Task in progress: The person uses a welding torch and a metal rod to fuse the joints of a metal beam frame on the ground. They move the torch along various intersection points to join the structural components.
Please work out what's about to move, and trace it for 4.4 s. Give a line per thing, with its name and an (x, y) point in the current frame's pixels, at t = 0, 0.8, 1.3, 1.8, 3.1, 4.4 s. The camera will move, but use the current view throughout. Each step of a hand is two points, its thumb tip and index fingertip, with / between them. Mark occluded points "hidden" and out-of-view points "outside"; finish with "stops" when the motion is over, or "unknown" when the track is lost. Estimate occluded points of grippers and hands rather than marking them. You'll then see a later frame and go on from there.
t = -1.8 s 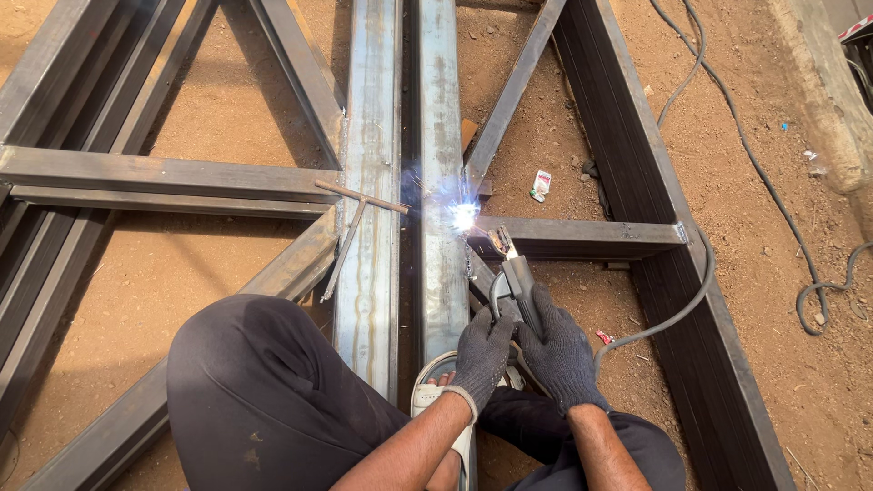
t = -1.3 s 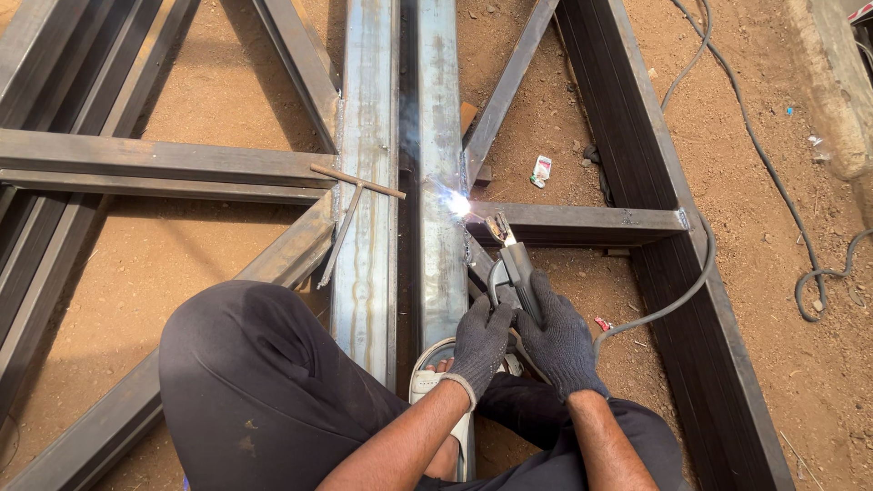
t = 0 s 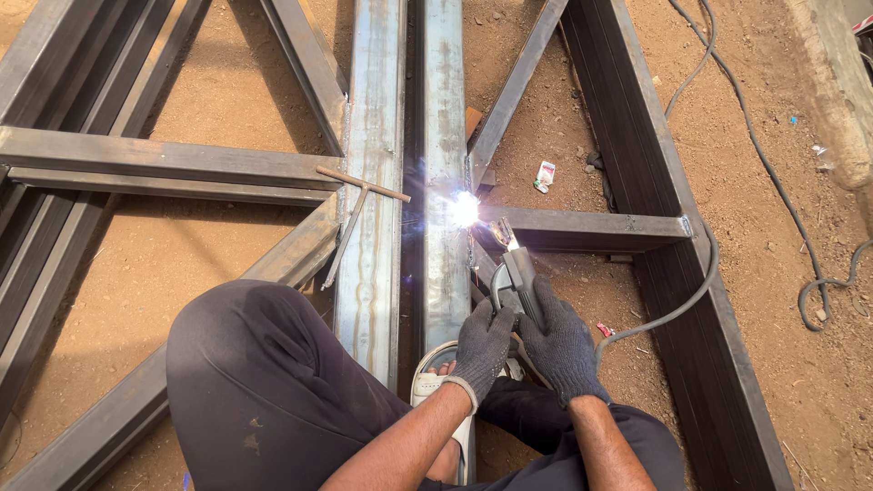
left hand: (509, 310)/(508, 308) (508, 310)/(508, 314) (508, 311)/(506, 314) (506, 312)/(502, 312) (503, 312)/(499, 313) (416, 354)/(406, 328)
right hand: (519, 320)/(542, 280) (518, 321)/(541, 281) (519, 322)/(539, 280) (518, 324)/(539, 281) (513, 324)/(534, 282) (425, 243)/(453, 199)

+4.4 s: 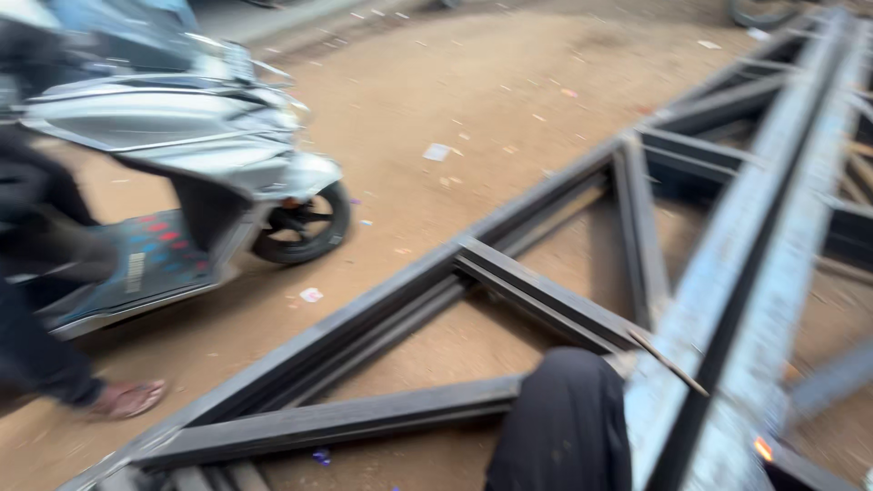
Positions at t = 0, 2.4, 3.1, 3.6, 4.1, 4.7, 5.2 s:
welding electrode holder with rod: hidden (796, 477) outside outside outside outside outside
left hand: outside (718, 452)/(715, 457) outside unknown
right hand: (716, 433)/(762, 412) (709, 453)/(747, 436) (660, 480)/(691, 455) (658, 455)/(694, 433) outside outside outside

